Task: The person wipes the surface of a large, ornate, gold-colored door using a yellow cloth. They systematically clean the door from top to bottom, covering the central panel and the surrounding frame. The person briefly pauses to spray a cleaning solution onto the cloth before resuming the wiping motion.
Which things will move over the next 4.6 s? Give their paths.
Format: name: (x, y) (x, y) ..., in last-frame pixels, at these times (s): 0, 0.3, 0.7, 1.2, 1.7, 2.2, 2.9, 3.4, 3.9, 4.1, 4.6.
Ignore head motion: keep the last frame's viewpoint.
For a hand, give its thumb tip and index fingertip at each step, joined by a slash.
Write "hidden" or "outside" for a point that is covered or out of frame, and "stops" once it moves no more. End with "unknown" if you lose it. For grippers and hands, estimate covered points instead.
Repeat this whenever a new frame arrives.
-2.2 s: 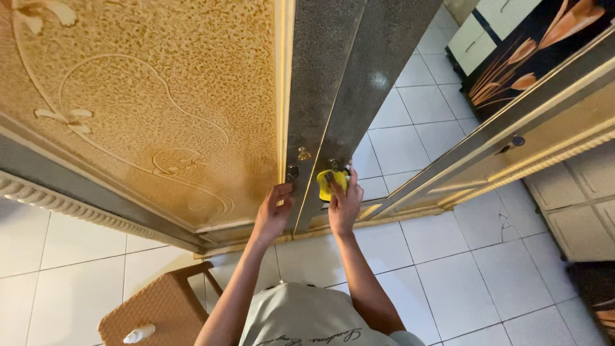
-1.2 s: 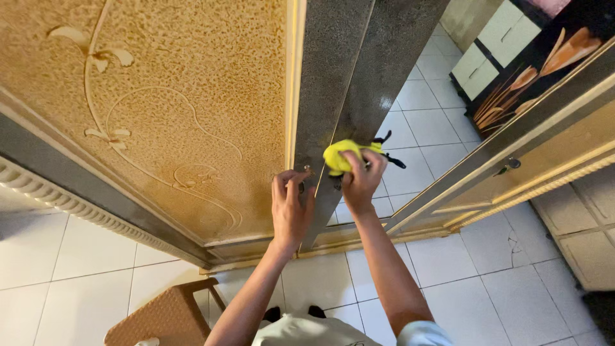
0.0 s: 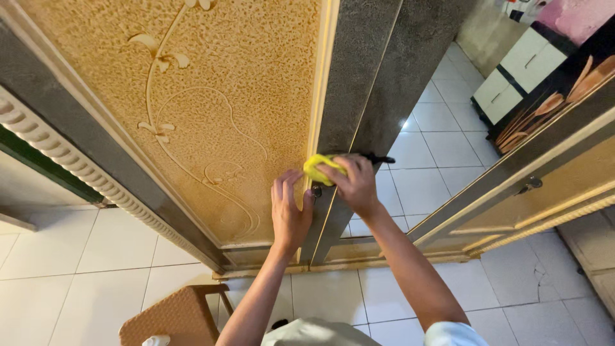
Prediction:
yellow and black cleaning cloth: (327, 169) (332, 168) (352, 180) (339, 186) (362, 184) (347, 164) (383, 134) outside hidden hidden hidden
left hand: (308, 194)/(299, 175) (307, 194)/(300, 176) (290, 197)/(285, 180) (304, 200)/(302, 183) (307, 202)/(304, 188) (317, 194)/(317, 177) (382, 156)/(357, 119) outside unknown
right hand: (333, 174)/(322, 164) (337, 166)/(329, 158) (356, 186)/(352, 176) (342, 190)/(334, 182) (367, 186)/(362, 175) (357, 170)/(349, 156) (359, 152)/(349, 131) outside unknown

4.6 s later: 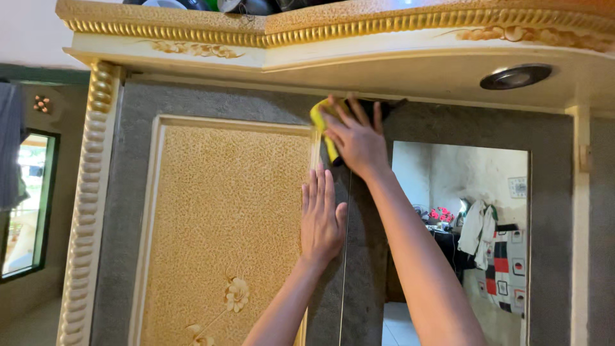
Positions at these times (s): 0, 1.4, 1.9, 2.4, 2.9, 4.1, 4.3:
yellow and black cleaning cloth: (346, 121) (369, 164) (343, 304) (352, 297) outside outside outside
left hand: (343, 205)/(326, 175) (339, 243)/(322, 211) (339, 322)/(307, 285) outside outside outside outside
right hand: (328, 137)/(324, 110) (345, 181)/(343, 155) (328, 333)/(314, 306) (341, 317)/(326, 297) outside outside outside

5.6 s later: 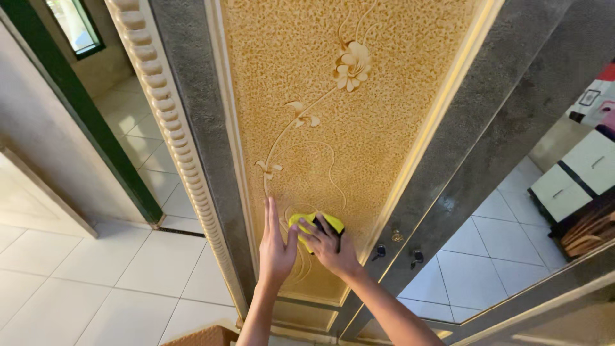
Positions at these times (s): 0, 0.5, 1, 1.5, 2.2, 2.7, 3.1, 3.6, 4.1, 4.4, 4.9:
yellow and black cleaning cloth: (316, 230) (283, 200) (270, 154) (296, 202) (289, 204) (263, 184) (358, 191) (264, 164) (266, 128) (303, 124) (253, 58)
left hand: (294, 224)/(268, 196) (249, 215)/(214, 192) (236, 214)/(211, 186) (250, 230)/(231, 199) (253, 230)/(238, 198) (238, 224)/(221, 194) (250, 226)/(235, 193) (249, 198)/(222, 165) (250, 194)/(224, 155) (249, 176)/(221, 133) (255, 130)/(224, 85)
right hand: (311, 239)/(296, 225) (277, 206)/(269, 187) (252, 168)/(249, 146) (284, 214)/(276, 197) (284, 214)/(285, 196) (240, 197)/(245, 178) (340, 189)/(360, 174) (253, 176)/(243, 158) (236, 141)/(250, 114) (281, 139)/(284, 108) (227, 90)/(228, 49)

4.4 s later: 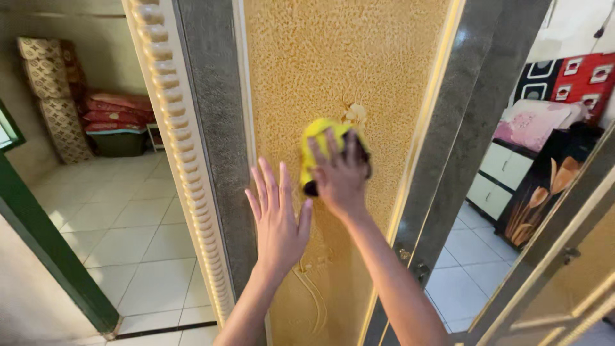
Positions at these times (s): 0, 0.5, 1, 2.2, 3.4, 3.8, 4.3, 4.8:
yellow and black cleaning cloth: (333, 152) (295, 100) (406, 48) outside outside outside outside outside
left hand: (308, 201)/(280, 165) (314, 156)/(283, 122) (328, 81)/(294, 41) (262, 3)/outside outside outside outside outside
right hand: (313, 169)/(314, 141) (269, 130)/(276, 94) (374, 56)/(402, 16) outside outside outside outside outside

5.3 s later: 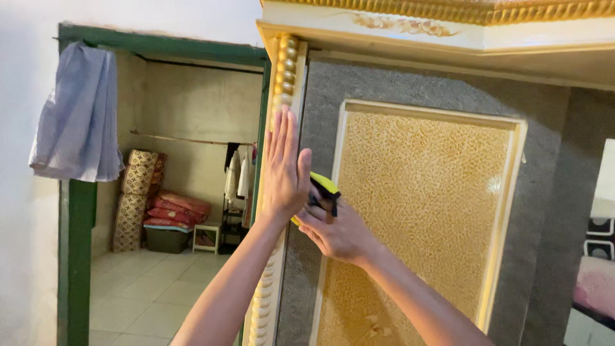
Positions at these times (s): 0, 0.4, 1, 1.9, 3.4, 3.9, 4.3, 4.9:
yellow and black cleaning cloth: (318, 194) (356, 81) (556, 109) (548, 105) (536, 184) (456, 137) (473, 134) (378, 152)
left hand: (307, 148)/(289, 111) (331, 156)/(309, 118) (431, 145)/(416, 102) (475, 112)/(453, 82) (479, 187)/(468, 148) (427, 167)/(413, 132) (370, 163)/(354, 130) (367, 167)/(346, 134)
right hand: (291, 221)/(279, 204) (334, 97)/(337, 61) (527, 112)/(549, 78) (508, 111)/(530, 80) (510, 199)/(522, 167) (417, 147)/(446, 119) (445, 147)/(449, 119) (351, 181)/(350, 150)

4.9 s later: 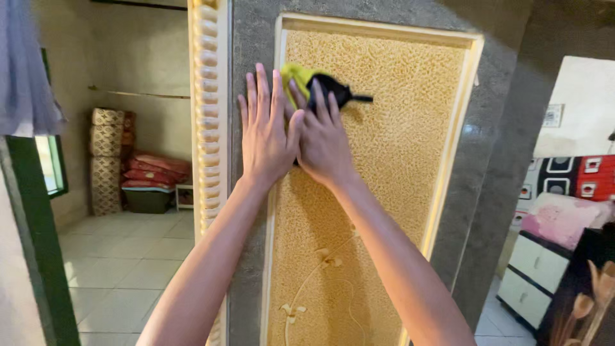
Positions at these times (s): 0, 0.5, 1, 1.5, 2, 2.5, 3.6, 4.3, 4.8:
yellow and black cleaning cloth: (313, 94) (424, 107) (383, 185) (426, 247) (471, 188) (463, 252) (554, 118) (558, 21) (520, 47)
left hand: (300, 113)/(274, 74) (335, 185)/(318, 143) (377, 212)/(362, 170) (431, 245)/(414, 200) (468, 244)/(453, 200) (484, 207)/(472, 162) (517, 144)/(511, 108) (520, 143)/(514, 105) (527, 132)/(509, 97)
right hand: (287, 130)/(282, 94) (395, 116)/(414, 81) (357, 201)/(348, 179) (412, 269)/(410, 245) (454, 207)/(452, 181) (441, 270)/(442, 244) (523, 143)/(538, 108) (525, 52)/(541, 12) (492, 88)/(498, 53)

